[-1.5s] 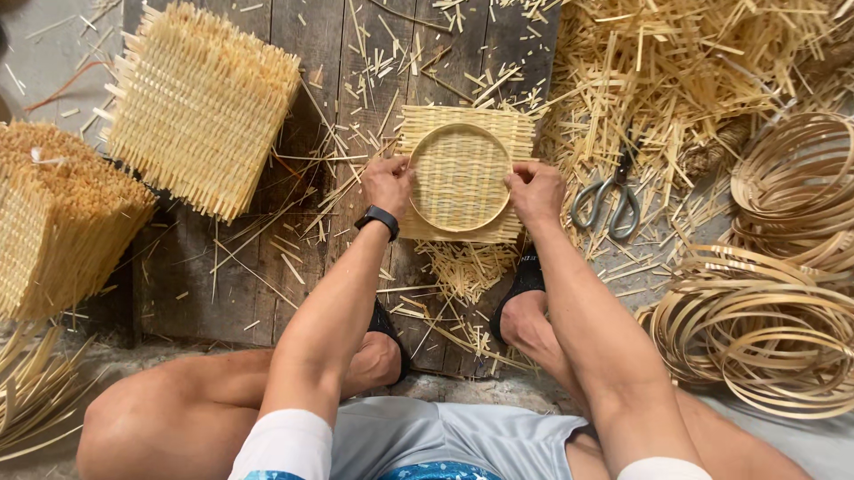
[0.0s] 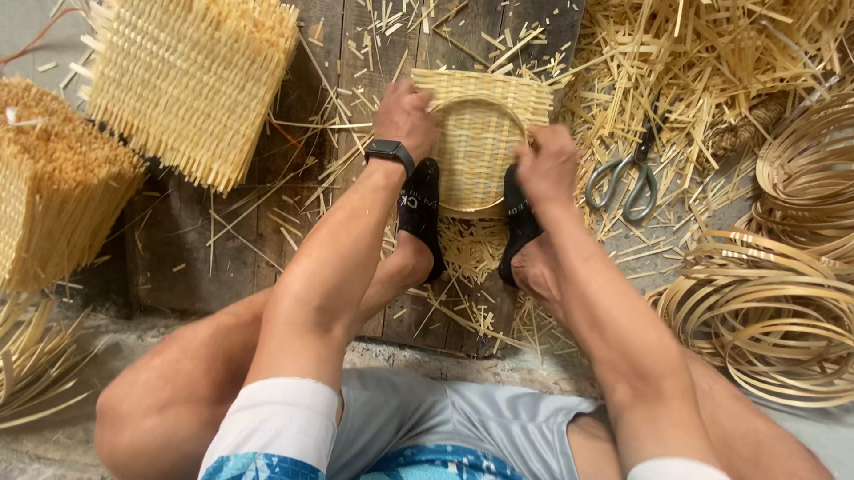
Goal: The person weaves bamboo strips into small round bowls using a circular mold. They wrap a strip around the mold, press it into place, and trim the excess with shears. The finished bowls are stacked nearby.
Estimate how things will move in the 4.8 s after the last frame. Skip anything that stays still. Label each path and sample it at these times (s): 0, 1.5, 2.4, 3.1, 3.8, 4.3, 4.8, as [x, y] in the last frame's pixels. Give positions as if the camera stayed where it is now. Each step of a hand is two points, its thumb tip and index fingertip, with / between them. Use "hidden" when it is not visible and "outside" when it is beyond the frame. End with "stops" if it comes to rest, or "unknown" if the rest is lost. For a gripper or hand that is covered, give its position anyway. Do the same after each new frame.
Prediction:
large metal shears: [635, 165] [635, 165] [620, 167] [648, 180] [564, 202] [550, 199] [553, 205]
round dark wooden mold: hidden [497, 130] [472, 146] [480, 168] [492, 174] [487, 184] [483, 187]
woven bamboo mat: [476, 149] [518, 121] [477, 143] [486, 167] [496, 175] [492, 186] [487, 185]
bamboo rim hoop: [475, 156] [510, 123] [476, 143] [482, 167] [493, 173] [489, 184] [484, 186]
left hand: [435, 117]/[428, 105] [485, 146]/[493, 137] [519, 173]/[536, 129] [467, 213]/[515, 162] [512, 213]/[514, 149] [498, 223]/[507, 165] [485, 222]/[489, 156]
right hand: [514, 144]/[523, 130] [708, 174]/[720, 190] [588, 198]/[627, 189] [614, 198]/[603, 210] [554, 222]/[590, 214] [566, 222]/[581, 212] [570, 218]/[578, 212]

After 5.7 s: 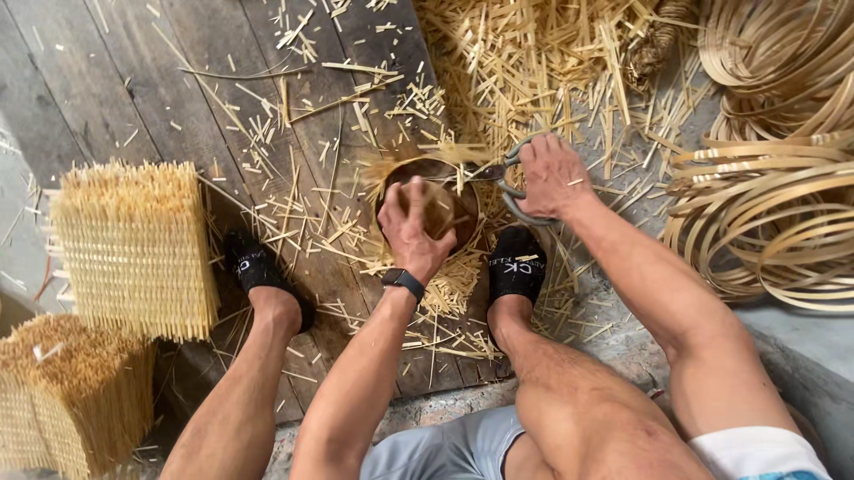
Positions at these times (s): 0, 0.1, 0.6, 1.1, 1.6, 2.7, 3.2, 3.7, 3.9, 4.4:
large metal shears: [499, 173] [490, 168] [500, 168] [496, 167] [486, 164] [504, 156] [550, 115] [562, 99] stops
round dark wooden mold: [427, 209] [431, 209] [422, 206] [416, 205] [421, 200] [428, 210] [430, 213] [443, 204] [439, 198] [443, 191]
bamboo rim hoop: [427, 208] [431, 208] [421, 205] [416, 204] [421, 199] [427, 209] [430, 213] [442, 203] [437, 198] [441, 194]
left hand: [450, 236]/[418, 173] [444, 245]/[430, 177] [448, 244]/[434, 181] [454, 231]/[417, 172] [455, 230]/[424, 170] [439, 254]/[452, 196] [412, 192]/[398, 177] [423, 151]/[416, 156] [394, 151]/[378, 148] [398, 189]/[394, 193]
right hand: [509, 188]/[533, 161] [514, 180]/[531, 164] [531, 165]/[542, 166] [518, 169]/[539, 156] [510, 170]/[533, 154] [521, 166]/[544, 161] [552, 155]/[584, 132] [475, 171]/[480, 172] [483, 177]/[495, 166] [486, 170]/[489, 170]

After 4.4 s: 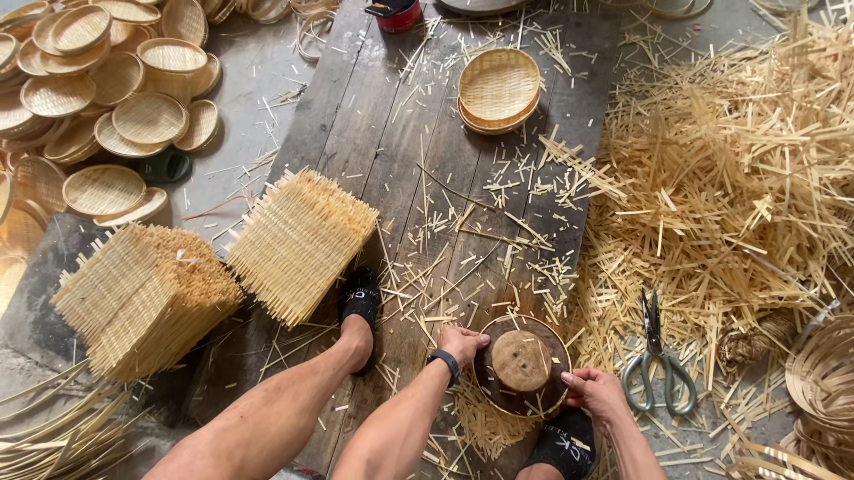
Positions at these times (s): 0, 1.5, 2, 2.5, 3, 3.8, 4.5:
round dark wooden mold: [522, 364] [572, 384] [577, 414] [527, 367] [502, 334] hidden hidden
woven bamboo mat: hidden [474, 289] [495, 158] [497, 105] stops
bamboo rim hoop: [522, 365] [474, 289] [495, 158] [497, 105] stops
woven bamboo mat: [299, 249] [299, 249] [299, 249] [299, 249] [299, 236] [496, 336] [480, 353]
left hand: [487, 338]/[480, 339] [431, 284]/[442, 289] [476, 189]/[480, 190] [499, 336]/[503, 343] [337, 283]/[311, 255] [483, 378]/[484, 340] [422, 343]/[410, 325]
right hand: [566, 371]/[565, 373] [601, 399]/[577, 378] [607, 426]/[589, 406] [570, 365]/[536, 360] [542, 381]/[536, 384] [536, 355]/[544, 346] [537, 377]/[551, 372]

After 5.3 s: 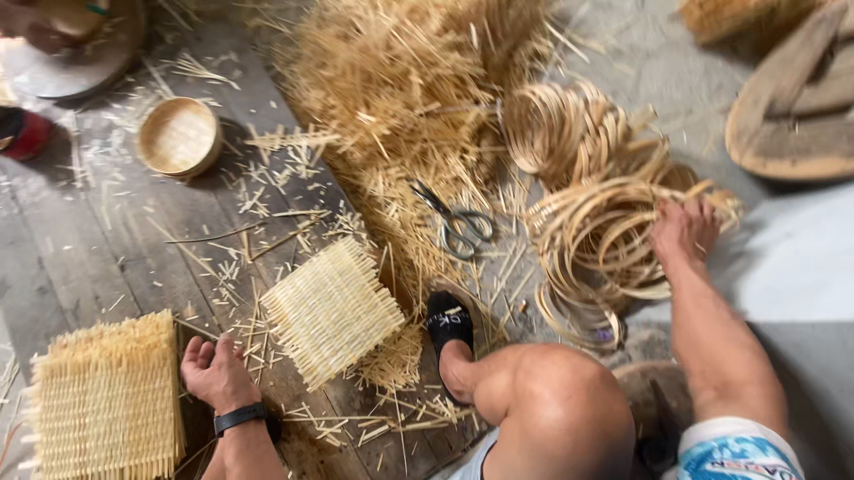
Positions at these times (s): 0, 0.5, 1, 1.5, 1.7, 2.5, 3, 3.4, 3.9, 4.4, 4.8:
bamboo rim hoop: [647, 237] [654, 174] [651, 126] [366, 297] [360, 299] [285, 268] [298, 282] [340, 293] stops
left hand: [227, 336]/[199, 338] [241, 301]/[223, 295] [244, 274]/[234, 268] [249, 216]/[293, 266] [239, 237]/[279, 281] [198, 266]/[212, 273] [218, 277]/[240, 285] [304, 317]/[300, 310] [305, 322]/[299, 320] [302, 323]/[297, 320] [307, 314]/[302, 313]
right hand: [660, 210]/[665, 198] [696, 129]/[695, 129] [680, 75]/[675, 84] [284, 264]/[280, 255] [288, 267]/[281, 260] [308, 186]/[309, 221] [332, 238]/[333, 243] [367, 263]/[366, 255] [373, 267]/[373, 261] [371, 271]/[371, 265] [376, 268]/[376, 260]

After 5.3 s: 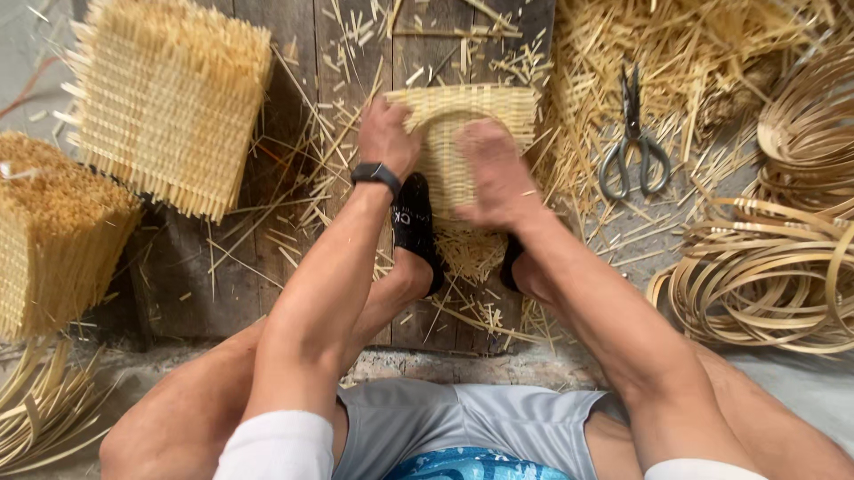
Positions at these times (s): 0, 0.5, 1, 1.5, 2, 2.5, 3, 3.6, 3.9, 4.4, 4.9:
large metal shears: [632, 137] [632, 137] [632, 137] [632, 137] [619, 153] [570, 182] [553, 152] [561, 152] [556, 155] [562, 161] [549, 157]
round dark wooden mold: hidden hidden hidden [488, 163] [472, 177] [484, 171] [482, 161] [479, 161] [481, 162] [479, 171] [478, 181]
woven bamboo mat: [462, 155] [477, 150] [467, 176] [533, 191] [490, 167] [499, 160] [489, 150] [479, 151] [484, 152] [485, 159] [488, 169]
bamboo rim hoop: [459, 163] [472, 166] [455, 183] [495, 175] [472, 176] [484, 169] [482, 158] [478, 159] [481, 161] [479, 170] [478, 179]
left hand: [417, 130]/[411, 122] [463, 114]/[464, 113] [448, 122]/[441, 128] [468, 189]/[472, 191] [506, 192]/[469, 133] [514, 191]/[484, 130] [508, 193]/[485, 130] [494, 203]/[504, 138] [488, 212]/[511, 146] [494, 209]/[497, 142] [489, 218]/[509, 167]
right hand: [465, 206]/[467, 136] [445, 216]/[442, 168] [474, 121]/[475, 134] [709, 176]/[713, 194] [599, 194]/[631, 175] [558, 212]/[590, 190] [560, 175]/[586, 158] [571, 162]/[586, 154] [572, 167]/[585, 161] [563, 175]/[585, 159] [565, 181]/[586, 164]

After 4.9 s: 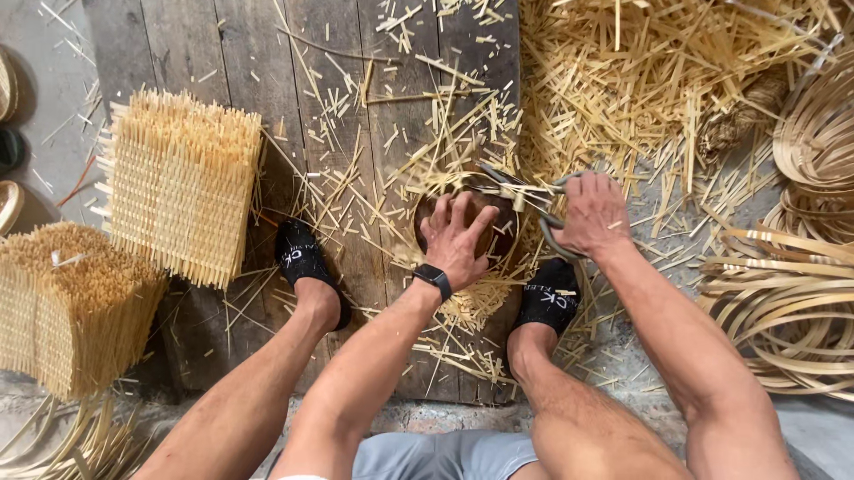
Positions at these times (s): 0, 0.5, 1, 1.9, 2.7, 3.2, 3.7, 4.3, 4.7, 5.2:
large metal shears: [536, 197] [535, 207] [543, 207] [531, 202] [527, 203] [525, 204] [615, 173] [604, 159] stops
round dark wooden mold: [466, 227] [464, 228] [464, 228] [462, 221] [456, 223] [457, 227] [459, 225] [484, 224] [486, 209] [473, 190]
bamboo rim hoop: [466, 225] [464, 228] [464, 227] [463, 220] [456, 223] [457, 227] [459, 224] [484, 224] [486, 209] [472, 191]
left hand: [482, 262]/[494, 211] [496, 247]/[459, 191] [486, 253]/[462, 193] [485, 251]/[456, 188] [487, 249]/[457, 188] [465, 267]/[486, 207] [435, 171]/[431, 175] [462, 168]/[444, 159] [445, 209]/[436, 206] [459, 227]/[455, 219]
right hand: [562, 217]/[581, 199] [547, 230]/[577, 203] [563, 218]/[583, 206] [550, 223]/[574, 203] [548, 218]/[573, 206] [555, 215]/[562, 201] [584, 211]/[620, 191] [527, 211]/[537, 207] [523, 201]/[524, 205] [504, 209]/[510, 213]

